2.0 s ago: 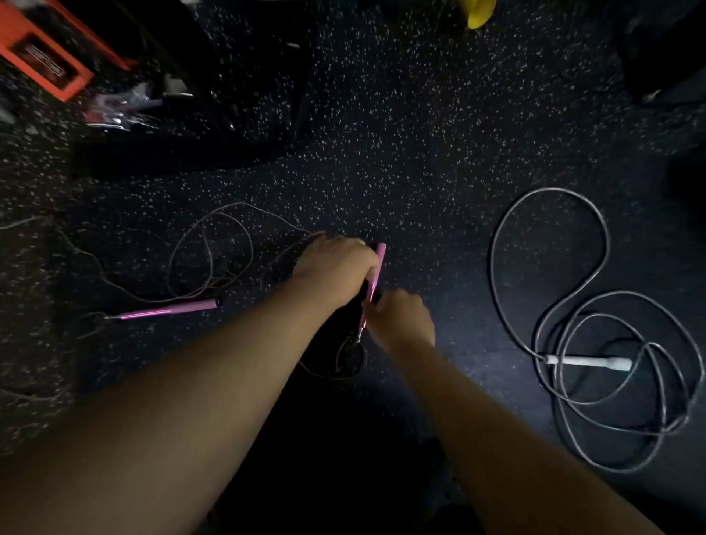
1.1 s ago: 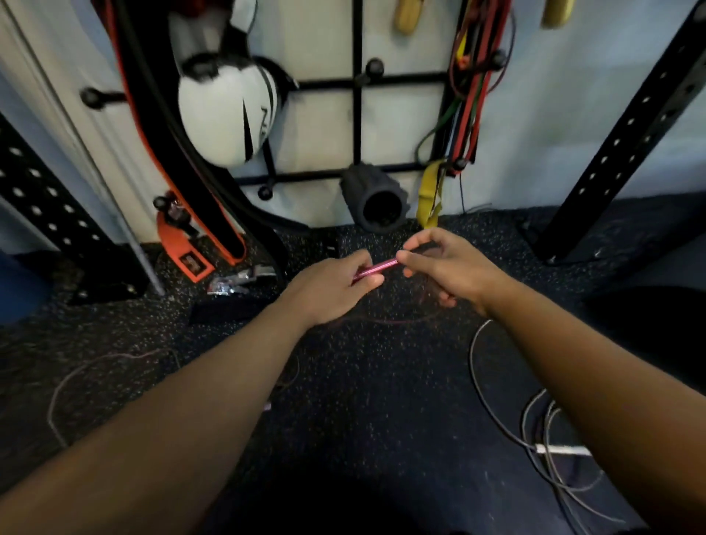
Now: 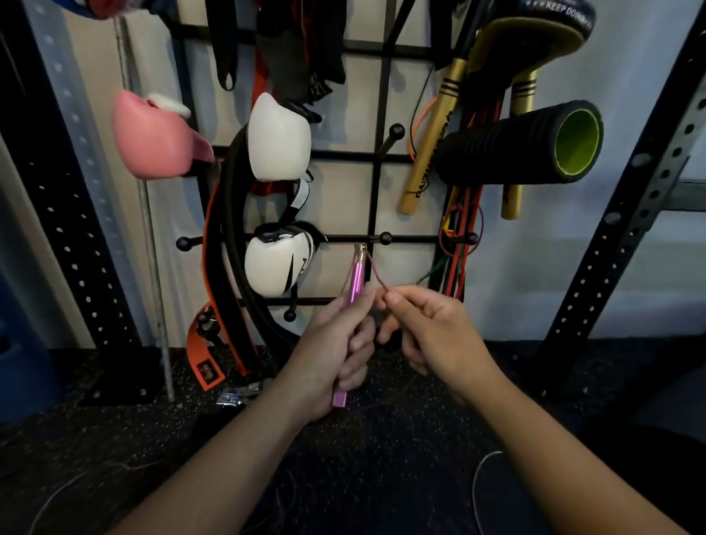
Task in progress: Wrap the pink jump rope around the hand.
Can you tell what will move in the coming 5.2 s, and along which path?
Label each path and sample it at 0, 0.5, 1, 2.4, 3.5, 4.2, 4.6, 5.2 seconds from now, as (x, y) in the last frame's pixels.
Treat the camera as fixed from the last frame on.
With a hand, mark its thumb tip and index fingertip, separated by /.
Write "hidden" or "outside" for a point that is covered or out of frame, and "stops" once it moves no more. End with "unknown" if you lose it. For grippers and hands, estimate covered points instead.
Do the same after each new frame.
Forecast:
pink jump rope: (356, 289) (341, 297) (359, 323) (326, 269) (323, 281) (320, 253) (332, 282) (332, 281)
left hand: (374, 292)/(388, 309) (348, 251)/(381, 239) (380, 292)/(397, 324) (353, 264)/(370, 257) (361, 267)/(378, 286) (345, 251)/(363, 247) (375, 278)/(375, 312) (370, 279)/(389, 306)
right hand: (391, 295)/(372, 300) (363, 334)/(345, 349) (384, 289)/(390, 297) (358, 335)/(353, 365) (403, 251)/(383, 254) (350, 330)/(331, 348) (379, 264)/(374, 272) (410, 242)/(413, 254)

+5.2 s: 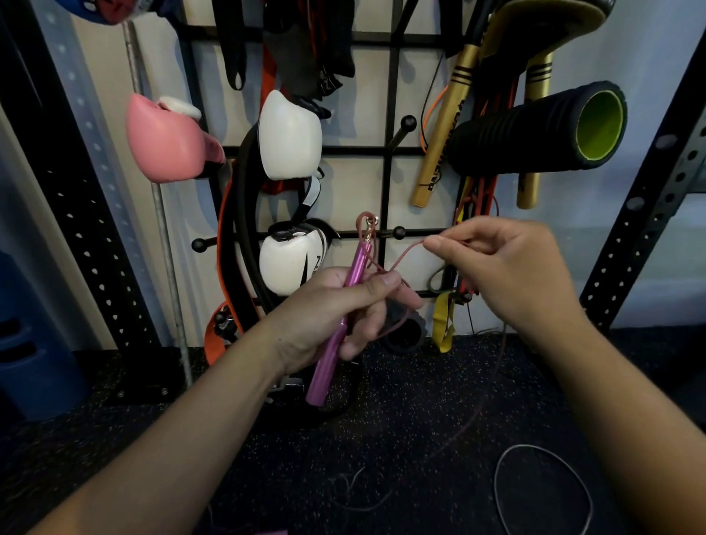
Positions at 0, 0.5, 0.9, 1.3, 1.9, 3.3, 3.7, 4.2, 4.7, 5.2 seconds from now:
pink jump rope: (354, 279) (328, 241) (350, 268) (349, 275) (348, 265) (347, 272) (340, 264) (319, 232) (346, 276) (342, 274)
left hand: (394, 276)/(413, 303) (366, 232)/(380, 208) (389, 255)/(396, 299) (395, 277)/(408, 293) (389, 261)/(399, 305) (389, 266)/(409, 293) (382, 253)/(412, 282) (350, 217)/(369, 220) (393, 276)/(393, 309) (390, 277)/(402, 306)
right hand: (433, 237)/(436, 249) (378, 325)/(351, 323) (396, 263)/(396, 281) (409, 257)/(407, 268) (434, 239)/(429, 258) (428, 248)/(405, 260) (436, 236)/(430, 267) (375, 324)/(358, 333) (402, 276)/(401, 284) (410, 275)/(396, 273)

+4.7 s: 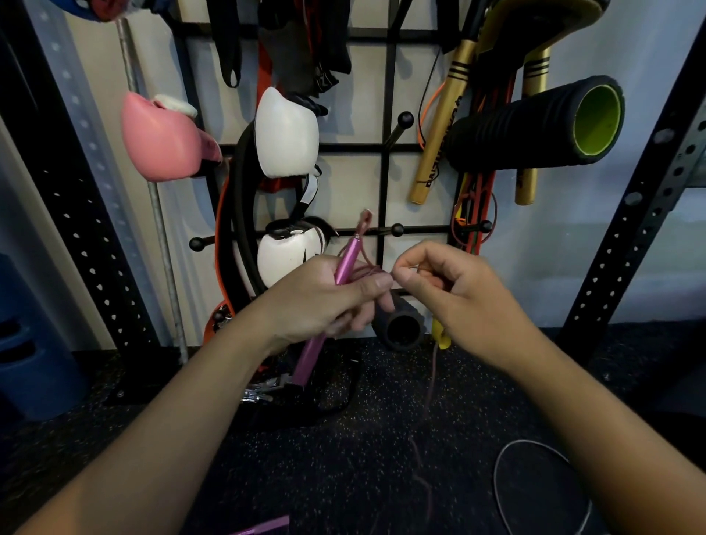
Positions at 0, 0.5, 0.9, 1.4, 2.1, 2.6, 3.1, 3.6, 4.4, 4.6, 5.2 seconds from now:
pink jump rope: (343, 274) (339, 271) (319, 235) (318, 267) (348, 274) (328, 260) (313, 246) (325, 257) (288, 244) (307, 254) (316, 255)
left hand: (390, 273)/(390, 306) (387, 274)/(399, 303) (366, 233)/(387, 256) (327, 212)/(352, 203) (386, 279)/(383, 305) (372, 272)/(354, 297) (357, 256)/(349, 283) (361, 253)/(359, 283) (327, 238)/(328, 261) (344, 250)/(345, 271) (358, 252)/(357, 276)
right hand: (398, 273)/(398, 281) (406, 272)/(393, 270) (422, 265)/(401, 264) (365, 317)/(348, 330) (401, 320)/(406, 313) (416, 276)/(416, 288) (445, 251)/(443, 267) (414, 279)/(398, 277) (399, 274)/(389, 274) (427, 276)/(389, 256) (421, 252)/(449, 283)

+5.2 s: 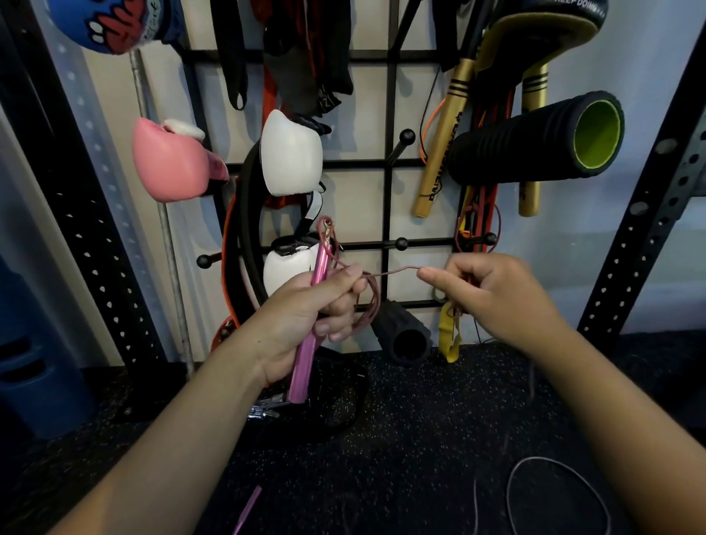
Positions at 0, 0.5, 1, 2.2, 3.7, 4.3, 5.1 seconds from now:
pink jump rope: (321, 275) (320, 283) (368, 284) (341, 293) (351, 284) (343, 280) (331, 232)
left hand: (362, 272)/(361, 296) (368, 284)/(358, 311) (337, 240)/(367, 244) (377, 293)/(378, 329) (390, 279)/(396, 318) (391, 279)/(397, 315) (353, 231)/(369, 232)
right hand: (425, 271)/(454, 301) (430, 269)/(418, 278) (395, 298)/(400, 345) (419, 270)/(424, 287) (425, 243)/(406, 258) (439, 253)/(414, 269) (383, 331)/(370, 353)

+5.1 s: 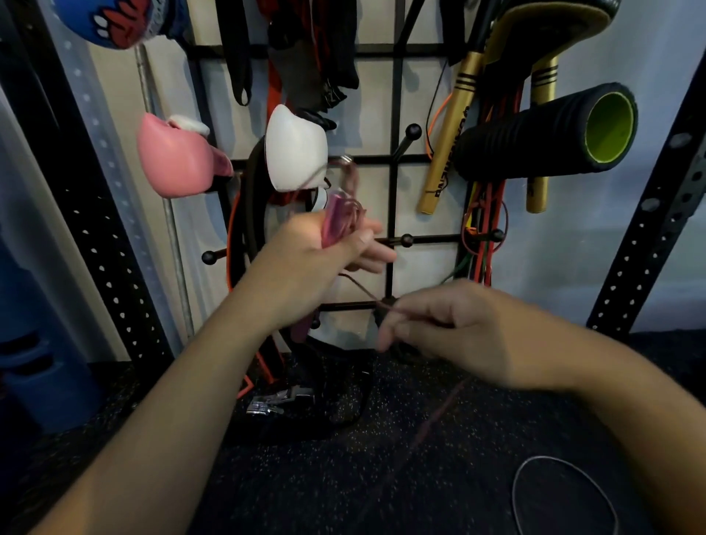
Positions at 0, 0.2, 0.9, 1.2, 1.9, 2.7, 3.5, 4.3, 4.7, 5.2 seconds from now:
pink jump rope: (336, 226) (351, 262) (369, 272) (358, 269) (365, 266) (371, 277) (368, 267) (356, 267) (347, 236) (367, 267)
left hand: (359, 225)/(374, 227) (383, 262)/(394, 281) (414, 268)/(425, 302) (412, 267)/(415, 312) (394, 263)/(402, 291) (418, 274)/(427, 310) (396, 260)/(396, 294) (405, 260)/(411, 297) (335, 173)/(381, 169) (418, 261)/(412, 303)
right hand: (389, 327)/(375, 349) (414, 281)/(399, 298) (457, 224)/(456, 256) (470, 222)/(448, 242) (408, 298)/(397, 309) (443, 241)/(447, 261) (407, 295)/(397, 307) (443, 245)/(435, 270) (438, 269)/(443, 302) (432, 269)/(431, 274)

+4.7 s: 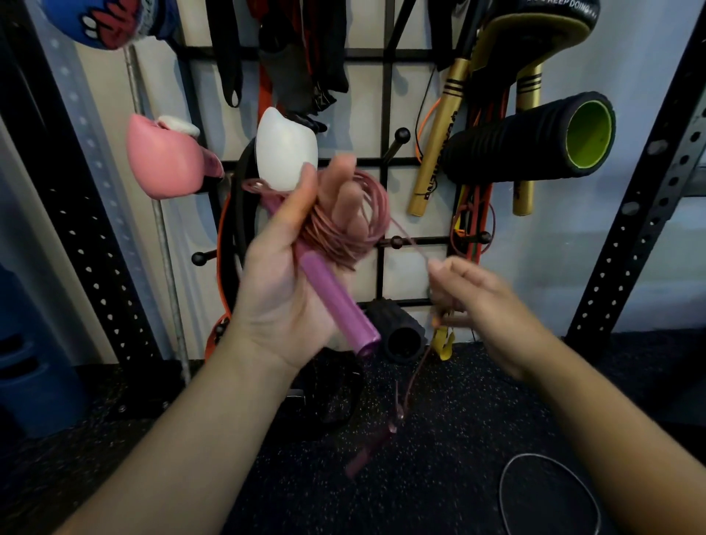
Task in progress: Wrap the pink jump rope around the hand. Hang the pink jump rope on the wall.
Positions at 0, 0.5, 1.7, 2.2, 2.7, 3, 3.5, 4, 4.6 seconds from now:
pink jump rope: (333, 238) (353, 269) (331, 242) (365, 296) (391, 325) (369, 307) (398, 303) (411, 292) (404, 290)
left hand: (321, 178)/(364, 175) (402, 263)/(397, 304) (362, 232)/(380, 246) (414, 304)/(385, 338) (401, 285)/(391, 312) (375, 230)/(404, 285) (396, 225)/(411, 249) (399, 223)/(409, 245) (365, 249)/(388, 247)
right hand: (422, 270)/(427, 303) (414, 271)/(414, 276) (379, 319)/(371, 336) (395, 300)/(402, 305) (408, 275)/(387, 287) (410, 279)/(382, 275) (423, 263)/(394, 251) (418, 266)/(401, 263) (420, 266)/(403, 266)

